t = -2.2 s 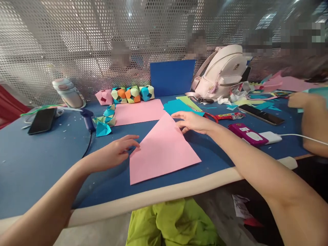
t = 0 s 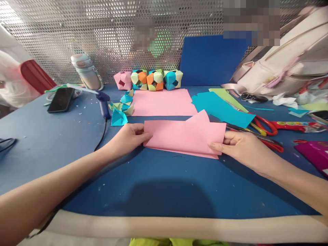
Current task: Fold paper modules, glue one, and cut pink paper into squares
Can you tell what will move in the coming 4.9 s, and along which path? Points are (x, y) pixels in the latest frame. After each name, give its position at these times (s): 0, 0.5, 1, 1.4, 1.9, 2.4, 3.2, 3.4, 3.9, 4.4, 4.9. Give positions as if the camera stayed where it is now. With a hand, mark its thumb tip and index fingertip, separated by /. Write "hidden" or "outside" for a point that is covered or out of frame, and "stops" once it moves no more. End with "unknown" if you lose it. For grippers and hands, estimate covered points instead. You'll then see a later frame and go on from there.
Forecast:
left hand: (153, 135)/(147, 142) (153, 135)/(147, 141) (154, 142)/(149, 138) (156, 141)/(150, 133) (154, 140)/(148, 132) (153, 141)/(146, 132) (151, 142)/(152, 143) (150, 142)/(151, 144) (151, 144)/(164, 141) (150, 149)/(172, 153) (149, 142)/(166, 145)
right hand: (208, 144)/(206, 145) (207, 149)/(205, 140) (207, 149)/(205, 141) (212, 148)/(213, 146) (212, 150)/(214, 148) (213, 151)/(212, 144) (211, 151)/(205, 150) (212, 150)/(206, 150) (212, 150)/(206, 150) (198, 154)/(185, 154) (190, 153)/(182, 152)

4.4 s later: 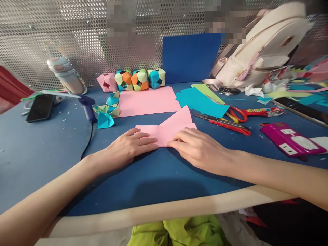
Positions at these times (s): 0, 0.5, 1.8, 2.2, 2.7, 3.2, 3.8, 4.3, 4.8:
left hand: (138, 147)/(159, 148) (136, 141)/(152, 141) (140, 146)/(150, 146) (130, 140)/(138, 143) (138, 144)/(146, 147) (140, 144)/(149, 144) (139, 143)/(150, 144) (143, 145)/(151, 147) (144, 145)/(148, 150)
right hand: (180, 146)/(170, 148) (174, 146)/(167, 146) (177, 146)/(166, 147) (178, 146)/(166, 147) (177, 146)/(165, 146) (175, 145)/(164, 146) (187, 142)/(178, 146) (188, 145)/(167, 143) (183, 147)/(167, 145)

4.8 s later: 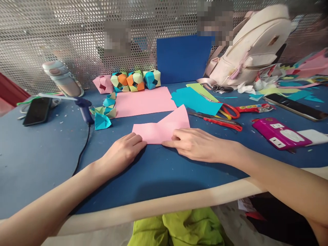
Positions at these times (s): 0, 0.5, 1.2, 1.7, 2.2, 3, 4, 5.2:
left hand: (140, 144)/(145, 149) (130, 137)/(136, 141) (149, 161)/(151, 154) (134, 145)/(138, 146) (137, 152)/(148, 153) (141, 155)/(149, 153) unknown
right hand: (178, 145)/(163, 144) (173, 146)/(163, 146) (173, 148)/(160, 145) (174, 148)/(159, 145) (174, 147)/(160, 146) (170, 149)/(152, 143) (215, 146)/(200, 146) (179, 129)/(173, 121)

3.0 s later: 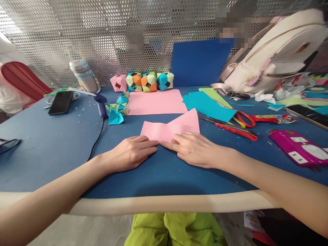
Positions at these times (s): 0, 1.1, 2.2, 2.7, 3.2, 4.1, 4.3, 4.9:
red utility knife: (233, 129) (233, 129) (233, 129) (233, 129) (233, 129) (233, 129) (227, 123) (236, 129)
right hand: (178, 150)/(161, 142) (226, 152)/(209, 150) (189, 131)/(183, 123) (199, 136)/(189, 116) (203, 140)/(187, 119) (236, 121)/(231, 120) (233, 130)/(226, 128) (242, 138)/(230, 129)

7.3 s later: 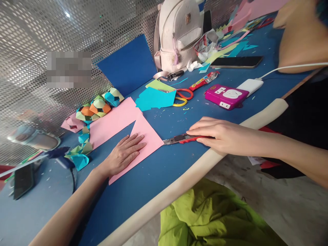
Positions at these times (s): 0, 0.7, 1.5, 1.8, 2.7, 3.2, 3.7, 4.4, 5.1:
red utility knife: (186, 139) (183, 143) (178, 147) (175, 149) (167, 153) (161, 158) (152, 164) (141, 172) (131, 182)
right hand: (195, 136)/(184, 137) (194, 140)/(182, 140) (190, 146)/(178, 148) (188, 148)/(177, 150) (181, 151)/(171, 153) (175, 156)/(165, 157) (168, 160)/(158, 162) (157, 168)/(150, 171) (145, 178)/(139, 182)

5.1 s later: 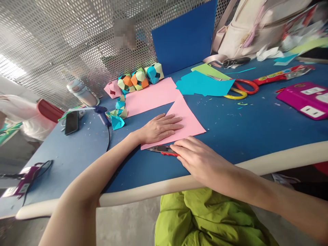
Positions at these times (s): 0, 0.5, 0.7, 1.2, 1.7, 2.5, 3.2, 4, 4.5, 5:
pink rectangular paper strip: hidden hidden hidden hidden hidden (159, 137) (176, 119) (205, 76) (199, 75) (200, 75)
red utility knife: (169, 151) (169, 161) (201, 136) (204, 100) (214, 98) (228, 99) (240, 104) stops
right hand: (179, 154)/(170, 156) (188, 164)/(173, 162) (211, 135)/(194, 129) (211, 101)/(205, 98) (220, 101)/(215, 96) (221, 101)/(216, 99) (191, 115)/(192, 122) (212, 70)/(210, 73) (197, 88)/(192, 76) (199, 86)/(195, 79)

